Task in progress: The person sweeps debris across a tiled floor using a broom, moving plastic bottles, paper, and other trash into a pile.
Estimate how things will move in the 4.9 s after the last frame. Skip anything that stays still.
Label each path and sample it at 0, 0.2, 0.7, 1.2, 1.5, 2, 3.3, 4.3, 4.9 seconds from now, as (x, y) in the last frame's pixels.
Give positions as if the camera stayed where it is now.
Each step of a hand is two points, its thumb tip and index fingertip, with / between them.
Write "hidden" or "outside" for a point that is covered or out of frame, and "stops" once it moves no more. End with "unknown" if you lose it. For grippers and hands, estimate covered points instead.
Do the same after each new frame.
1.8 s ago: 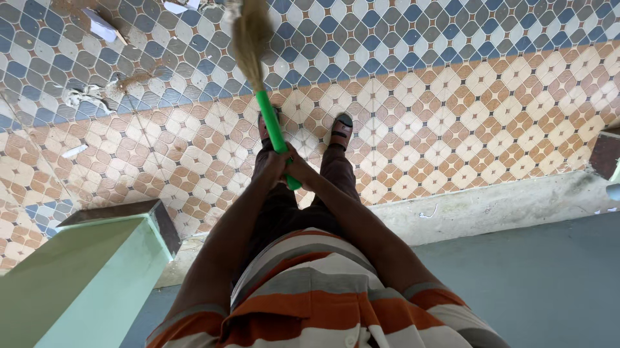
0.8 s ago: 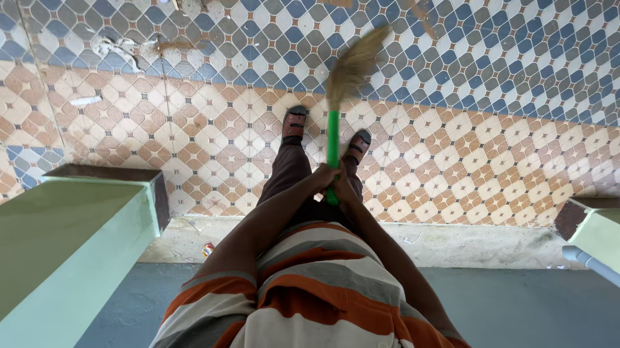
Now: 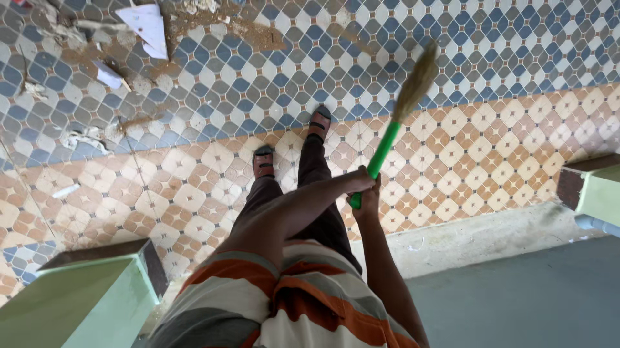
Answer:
grass broom with green handle: (394, 124) (390, 121) (271, 75) (170, 51) (245, 48) (226, 94) (300, 10) outside outside
folded white paper sheet: (145, 27) (145, 27) (145, 27) (116, 48) (111, 43) stops
left hand: (375, 181)/(363, 174) (380, 168)/(369, 163) (303, 134)/(297, 137) (249, 123)/(247, 123) (301, 130)/(289, 130) (257, 150)/(253, 159) (311, 84)/(302, 87) (317, 46)/(317, 55) (195, 22)/(204, 32)
right hand: (361, 181)/(372, 168) (376, 158)/(373, 155) (299, 150)/(296, 123) (257, 139)/(236, 99) (286, 150)/(289, 116) (243, 166)/(251, 138) (290, 68)/(296, 58) (289, 52)/(303, 30) (190, 32)/outside

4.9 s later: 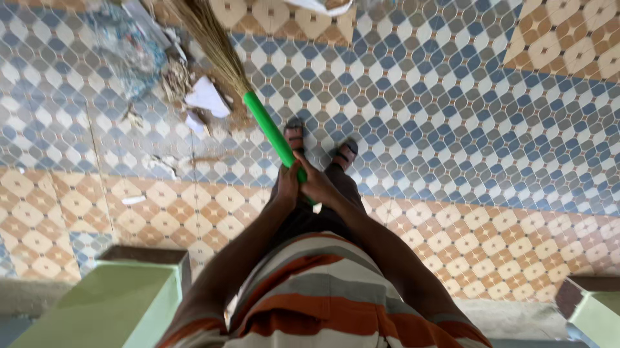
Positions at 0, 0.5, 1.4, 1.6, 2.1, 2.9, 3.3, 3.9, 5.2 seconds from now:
grass broom with green handle: (249, 95) (329, 52) (311, 7) outside outside outside outside outside outside
twisted white plastic bag: (320, 6) (320, 6) (320, 6) outside outside outside stops
left hand: (300, 160)/(302, 161) (353, 152)/(351, 148) (352, 82)/(350, 90) (397, 92)/(387, 94) (434, 73)/(424, 71) (259, 27)/(268, 32) (317, 13)/(313, 23) (386, 41)/(383, 55) (412, 29)/(400, 42)
right hand: (298, 181)/(296, 147) (338, 177)/(352, 149) (363, 92)/(359, 64) (411, 98)/(408, 61) (421, 55)/(432, 44) (283, 34)/outside (323, 19)/outside (360, 49)/(370, 35) (382, 6)/outside

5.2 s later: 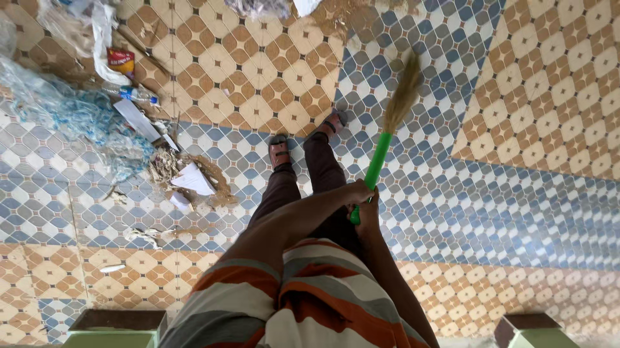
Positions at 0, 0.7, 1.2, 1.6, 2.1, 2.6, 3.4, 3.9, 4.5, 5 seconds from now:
grass broom with green handle: (386, 134) (261, 19) (369, 21) (457, 50) (293, 10) outside outside outside outside outside
clear bag with purple print: (258, 7) outside hidden hidden hidden hidden hidden hidden outside outside
left hand: (375, 193)/(367, 195) (302, 97)/(300, 104) (383, 120)/(372, 120) (435, 107)/(427, 115) (312, 92)/(303, 99) (357, 86)/(349, 82) (277, 21)/(270, 33) (334, 41)/(333, 35) outside outside
right hand: (352, 195)/(371, 182) (302, 116)/(306, 76) (384, 126)/(393, 97) (430, 88)/(432, 88) (307, 91)/(310, 67) (348, 70)/(361, 35) (272, 18)/outside (327, 18)/outside outside outside

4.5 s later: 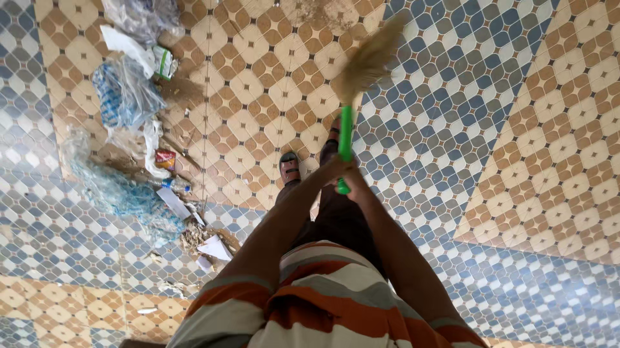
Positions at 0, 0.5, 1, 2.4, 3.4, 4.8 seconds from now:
grass broom with green handle: (347, 106) (332, 44) (362, 51) outside outside outside
left hand: (355, 166)/(344, 163) (367, 139)/(354, 131) (369, 114)/(365, 120) (264, 43)/(256, 51) outside outside
right hand: (335, 166)/(337, 158) (354, 155)/(362, 121) (348, 114)/(349, 115) (239, 26)/(246, 1) outside outside

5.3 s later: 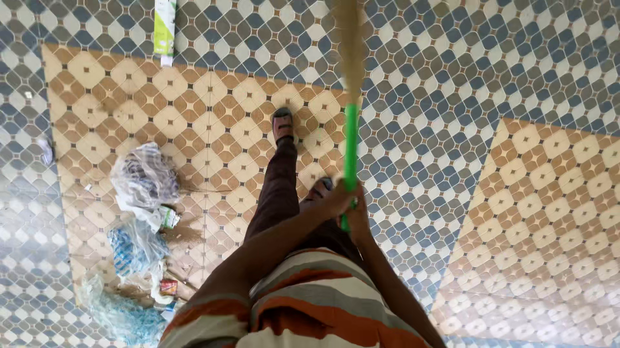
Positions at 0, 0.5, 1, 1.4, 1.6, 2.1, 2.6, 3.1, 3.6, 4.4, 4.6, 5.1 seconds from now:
grass broom with green handle: (352, 105) (317, 84) (306, 27) (352, 37) (294, 15) outside outside outside outside outside outside outside
left hand: (361, 186)/(355, 186) (318, 145)/(315, 151) (327, 124)/(324, 124) (359, 100)/(353, 104) (329, 82)/(320, 88) (413, 62)/(396, 60) (358, 19)/(346, 21) outside outside outside outside outside
right hand: (341, 203)/(353, 180) (300, 150)/(306, 142) (306, 129)/(319, 104) (338, 92)/(342, 91) (307, 91)/(314, 70) (398, 35)/(411, 27) (346, 14)/(345, 1) outside outside outside outside outside

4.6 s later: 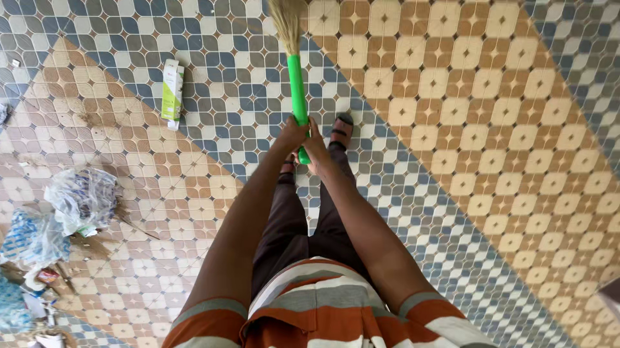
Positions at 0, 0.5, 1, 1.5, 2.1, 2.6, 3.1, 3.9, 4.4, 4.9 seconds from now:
grass broom with green handle: (294, 56) (316, 37) (346, 77) (229, 87) (292, 56) outside outside outside (235, 21) outside
left hand: (311, 130)/(298, 124) (331, 101)/(315, 93) (370, 155)/(354, 151) (276, 144)/(279, 134) (319, 116)/(311, 113) (281, 7)/(254, 7) outside/(283, 3) outside outside outside
right hand: (297, 142)/(306, 120) (323, 105)/(330, 88) (348, 170)/(357, 149) (257, 152)/(261, 133) (286, 116)/(292, 110) outside outside/(288, 9) outside outside outside

